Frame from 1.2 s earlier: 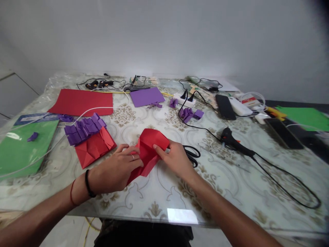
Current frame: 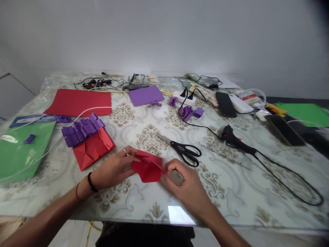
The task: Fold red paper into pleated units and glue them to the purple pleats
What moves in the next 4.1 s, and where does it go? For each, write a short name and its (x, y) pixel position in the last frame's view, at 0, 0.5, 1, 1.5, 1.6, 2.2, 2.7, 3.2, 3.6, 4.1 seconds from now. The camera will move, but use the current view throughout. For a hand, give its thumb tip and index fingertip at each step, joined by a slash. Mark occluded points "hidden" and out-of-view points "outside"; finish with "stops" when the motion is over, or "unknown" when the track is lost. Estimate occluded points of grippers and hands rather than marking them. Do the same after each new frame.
small folded red paper: (148, 166) (147, 154) (144, 152) (146, 157) (144, 159) (143, 171) (139, 155) (140, 150) stops
left hand: (134, 168)/(142, 163) (138, 157)/(134, 160) (135, 151)/(128, 160) (126, 159)/(139, 159) (127, 159)/(140, 159) (134, 169)/(138, 164) (135, 156)/(127, 146) (125, 146)/(115, 150) (121, 145)/(119, 138) (124, 142)/(114, 148)
right hand: (166, 173)/(169, 175) (159, 158)/(159, 153) (156, 155)/(159, 154) (158, 156)/(154, 153) (152, 157)/(146, 159) (147, 166)/(146, 154) (148, 154)/(149, 145) (159, 152)/(157, 144) (160, 152)/(156, 137) (160, 144)/(155, 142)

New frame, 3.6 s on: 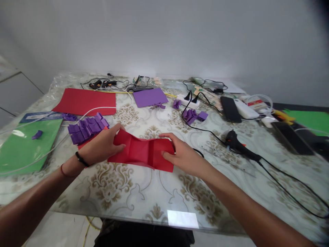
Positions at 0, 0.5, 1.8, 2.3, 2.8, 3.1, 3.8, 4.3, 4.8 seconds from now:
small folded red paper: (141, 151) (141, 152) (146, 173) (150, 175) (149, 168) (147, 166) (150, 153) (154, 147) (155, 153)
left hand: (125, 145)/(123, 137) (127, 142)/(117, 146) (121, 169)/(127, 177) (130, 176)/(129, 146) unknown
right hand: (162, 153)/(159, 138) (163, 145)/(158, 143) unknown

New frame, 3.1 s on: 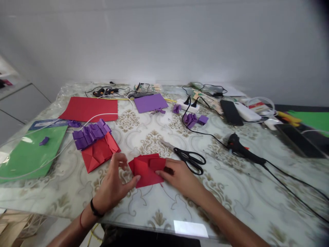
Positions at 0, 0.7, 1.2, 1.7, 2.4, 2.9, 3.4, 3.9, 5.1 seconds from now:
small folded red paper: (148, 170) (150, 157) (154, 152) (155, 157) (155, 158) (151, 158) (149, 158) stops
left hand: (134, 173)/(130, 163) (137, 158)/(136, 163) (141, 149)/(136, 154) (141, 156)/(153, 156) (140, 154)/(152, 156) (146, 159)/(149, 152) (139, 171)/(149, 169) (138, 166)/(143, 172) (138, 184)/(149, 171)
right hand: (157, 170)/(154, 171) (163, 158)/(167, 166) (165, 148)/(173, 157) (171, 154)/(160, 152) (170, 155)/(161, 157) (159, 158)/(155, 152) (161, 167)/(156, 171) (159, 170)/(151, 167) (164, 176)/(149, 169)

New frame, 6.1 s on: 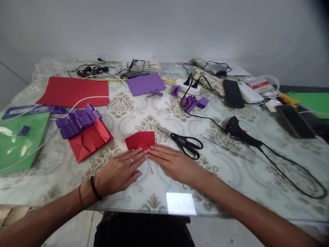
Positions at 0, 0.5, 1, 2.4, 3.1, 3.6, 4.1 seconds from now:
small folded red paper: (141, 144) (142, 146) (144, 152) (141, 151) stops
left hand: (140, 172)/(149, 157) (138, 182)/(146, 161) (132, 155)/(137, 147) (135, 153)/(138, 154) (132, 160)/(144, 160) (135, 169)/(144, 159) (129, 177)/(139, 159)
right hand: (161, 161)/(146, 156) (160, 170)/(148, 156) (157, 151)/(153, 143) (152, 152)/(150, 154) (152, 152)/(150, 153) (152, 154)/(147, 154) (157, 172)/(145, 160)

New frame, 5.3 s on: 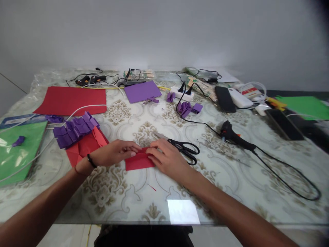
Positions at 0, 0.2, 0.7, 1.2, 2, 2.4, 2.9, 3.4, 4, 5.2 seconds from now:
small folded red paper: (140, 159) (140, 159) (142, 164) (145, 165) (146, 169) (148, 170) (148, 169) (148, 170) (155, 167) (141, 166)
left hand: (135, 153)/(142, 151) (134, 153)/(141, 152) (135, 158)/(145, 154) (137, 158)/(147, 156) (136, 168)/(151, 161) (144, 176)/(152, 157) (147, 181)/(154, 158) (146, 181)/(153, 159) (154, 170)/(162, 151) (146, 179)/(155, 159)
right hand: (150, 153)/(145, 153) (149, 155)/(144, 154) (151, 156)/(146, 156) (156, 167)/(153, 167) (152, 188)/(144, 180) (154, 202)/(141, 178) (155, 206)/(142, 179) (161, 192)/(149, 176) (163, 180)/(155, 166) (213, 147)/(208, 143)

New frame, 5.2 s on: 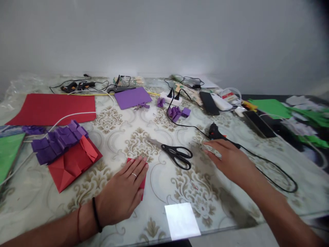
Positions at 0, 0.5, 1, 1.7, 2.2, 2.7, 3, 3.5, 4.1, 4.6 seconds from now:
small folded red paper: (136, 177) (138, 176) (136, 176) (137, 176) (144, 180) (142, 179) (143, 180) (142, 179) (141, 179) (142, 189)
clear plastic ruler: (212, 152) (209, 152) (164, 167) (169, 174) (163, 171) (164, 175) (179, 183) (176, 185) (186, 173) (174, 193)
left hand: (142, 191)/(150, 167) (135, 189)/(150, 171) (139, 193)/(143, 168) (141, 194)/(140, 174) (145, 202)/(143, 172) (146, 220)/(153, 183) (145, 220)/(153, 183) (144, 217)/(156, 190) (144, 219)/(147, 181) (144, 217)/(150, 191)
right hand: (204, 150)/(199, 146) (199, 143)/(196, 139) (151, 170)/(142, 162) (159, 172)/(150, 167) (155, 168)/(144, 161) (153, 174)/(146, 171) (175, 184)/(161, 177) (167, 184)/(160, 184) (182, 171)/(167, 164) (166, 187)/(155, 182)

